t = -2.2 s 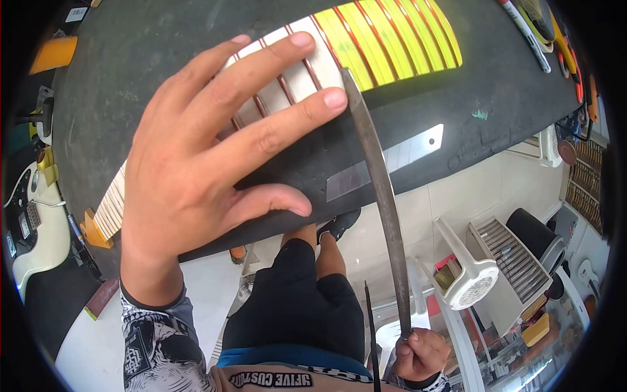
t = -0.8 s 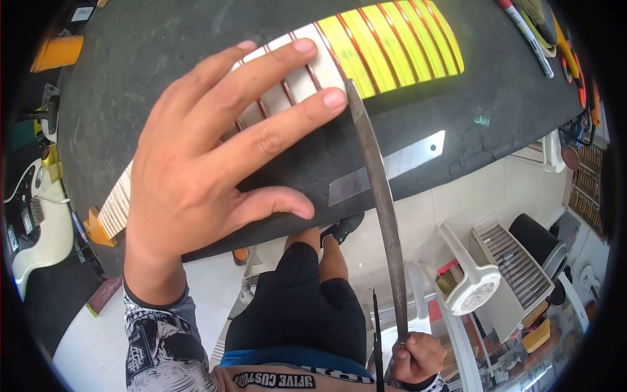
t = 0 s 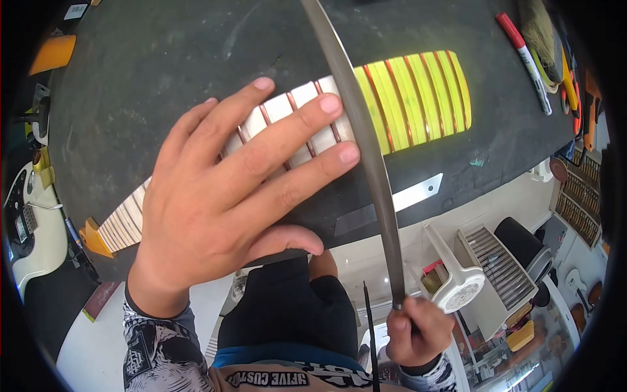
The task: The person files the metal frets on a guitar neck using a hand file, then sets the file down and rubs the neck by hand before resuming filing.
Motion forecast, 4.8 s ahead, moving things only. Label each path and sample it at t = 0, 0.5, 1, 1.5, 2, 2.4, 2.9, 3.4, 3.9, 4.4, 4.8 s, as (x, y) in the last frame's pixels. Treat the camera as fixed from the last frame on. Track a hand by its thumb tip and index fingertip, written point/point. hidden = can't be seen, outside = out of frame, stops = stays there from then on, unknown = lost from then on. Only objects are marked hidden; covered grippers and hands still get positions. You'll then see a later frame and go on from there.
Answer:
long metal hand file with wooden handle: (374, 167) (373, 171) (388, 229) (370, 165) (368, 163) (426, 183) (397, 209) (385, 215) (373, 159) (383, 186) (409, 165)
left hand: (313, 250)/(330, 152) (312, 250)/(330, 151) (311, 256)/(330, 172) (310, 257)/(331, 169) unknown
right hand: (394, 315)/(403, 297) (398, 323)/(404, 306) (401, 345)/(404, 337) (395, 322)/(401, 305) (397, 321)/(404, 303) (403, 346)/(423, 323) (394, 343)/(404, 332) (394, 344)/(396, 334) (391, 262)/(396, 225) (397, 334)/(405, 322) (400, 296)/(415, 269)

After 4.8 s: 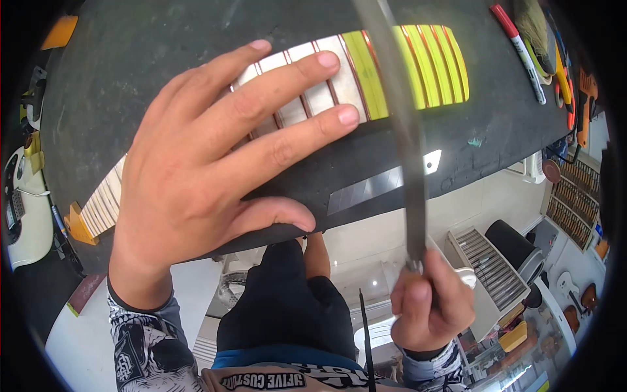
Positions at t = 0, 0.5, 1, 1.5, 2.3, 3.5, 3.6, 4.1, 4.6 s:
long metal hand file with wooden handle: (408, 142) (398, 185) (377, 194) (382, 160) (375, 152) (414, 189) (413, 190) (386, 142) (396, 170)
left hand: (301, 227)/(328, 116) (290, 204)/(330, 113) (308, 221)/(338, 115) (299, 211)/(336, 113) (309, 224)/(337, 107) (282, 165)/(296, 74) (279, 158)/(293, 71) (277, 151)/(297, 65) (272, 148)/(287, 66)
right hand: (400, 284)/(417, 251) (391, 340)/(406, 322) (387, 338)/(396, 328) (385, 258)/(399, 220) (383, 251)/(396, 206) (384, 334)/(394, 322) (384, 333)/(395, 321) (383, 254)/(397, 212) (384, 313)/(392, 298)

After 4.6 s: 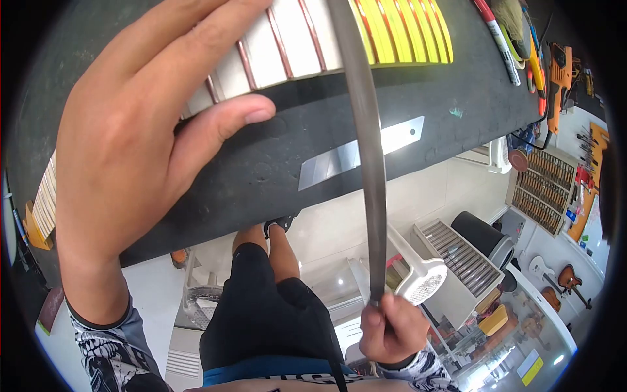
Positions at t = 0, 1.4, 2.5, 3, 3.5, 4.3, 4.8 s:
long metal hand file with wooden handle: (370, 147) (347, 180) (341, 154) (401, 147) (343, 173) (359, 97) (335, 145)
left hand: (233, 107)/(262, 10) (271, 164)/(313, 68) (269, 171)/(310, 66) (276, 165)/(315, 62) (267, 165)/(312, 63) (269, 167)/(312, 57) (268, 172)/(313, 60)
right hand: (369, 307)/(379, 288) (368, 335)/(379, 323) (366, 319)/(379, 302) (403, 286)/(414, 246) (376, 331)/(388, 315) (376, 213)/(389, 153) (365, 300)/(381, 274)

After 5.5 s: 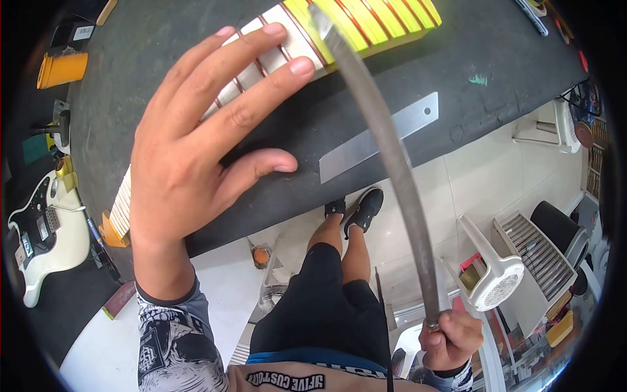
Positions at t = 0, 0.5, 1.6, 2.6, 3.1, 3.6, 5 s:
long metal hand file with wooden handle: (398, 167) (379, 179) (384, 173) (345, 86) (473, 251) (420, 251) (519, 213)
left hand: (286, 168)/(293, 66) (290, 167)/(295, 68) (281, 174)/(289, 75) (282, 179)/(288, 76) (311, 257)/(311, 218) (305, 305)/(305, 284) (349, 286)/(359, 263)
right hand: (428, 334)/(440, 311) (415, 340)/(424, 324) (427, 342)/(434, 323) (401, 268)/(413, 208) (427, 338)/(438, 322) (436, 295)/(437, 286) (497, 255)/(496, 239)

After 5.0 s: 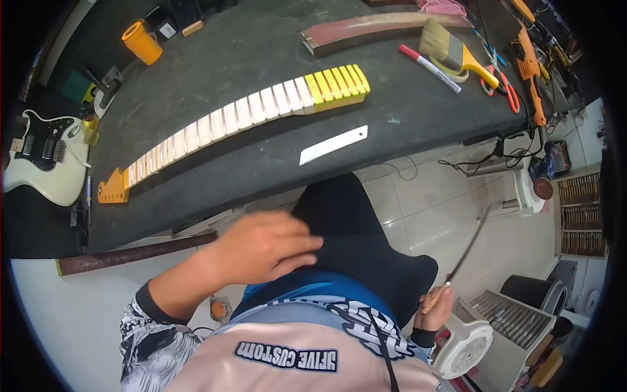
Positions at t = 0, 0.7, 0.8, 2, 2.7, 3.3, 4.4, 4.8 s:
long metal hand file with wooden handle: (467, 250) (439, 180) (430, 172) (361, 192) (357, 201) (355, 199) (335, 143) (342, 160)
left hand: (305, 252)/(314, 229) (293, 122)/(276, 71) (293, 123)/(276, 71) (299, 158)/(315, 108) (303, 155)/(313, 111) (302, 156)/(313, 113) (301, 160)/(309, 106) (302, 160)/(309, 105)
right hand: (451, 289)/(449, 278) (409, 289)/(430, 259) (402, 287)/(421, 256) (387, 304)/(393, 265) (385, 300)/(383, 270) (380, 303)/(379, 265) (362, 234)/(357, 186) (373, 260)/(368, 216)

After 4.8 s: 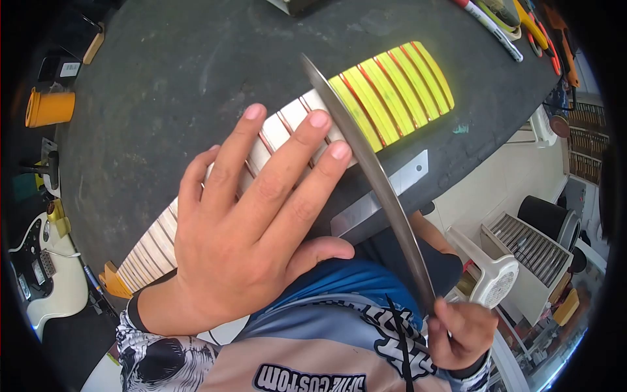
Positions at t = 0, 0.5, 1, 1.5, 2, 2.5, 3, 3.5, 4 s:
long metal hand file with wooden handle: (380, 184) (357, 151) (384, 215) (442, 206) (415, 226) (413, 226) (406, 214) (382, 168) (375, 162)
left hand: (342, 249)/(327, 146) (345, 250)/(324, 142) (342, 252)/(319, 141) (344, 245)/(335, 150) (334, 240)/(351, 170) (336, 248)/(343, 166) (342, 250)/(337, 161) stops
right hand: (437, 321)/(438, 298) (416, 269)/(408, 224) (442, 346)/(442, 327) (454, 342)/(466, 320) (449, 337)/(452, 327) (441, 342)/(442, 331) (443, 336)/(441, 323) (432, 301)/(428, 272) (423, 300)/(421, 263)

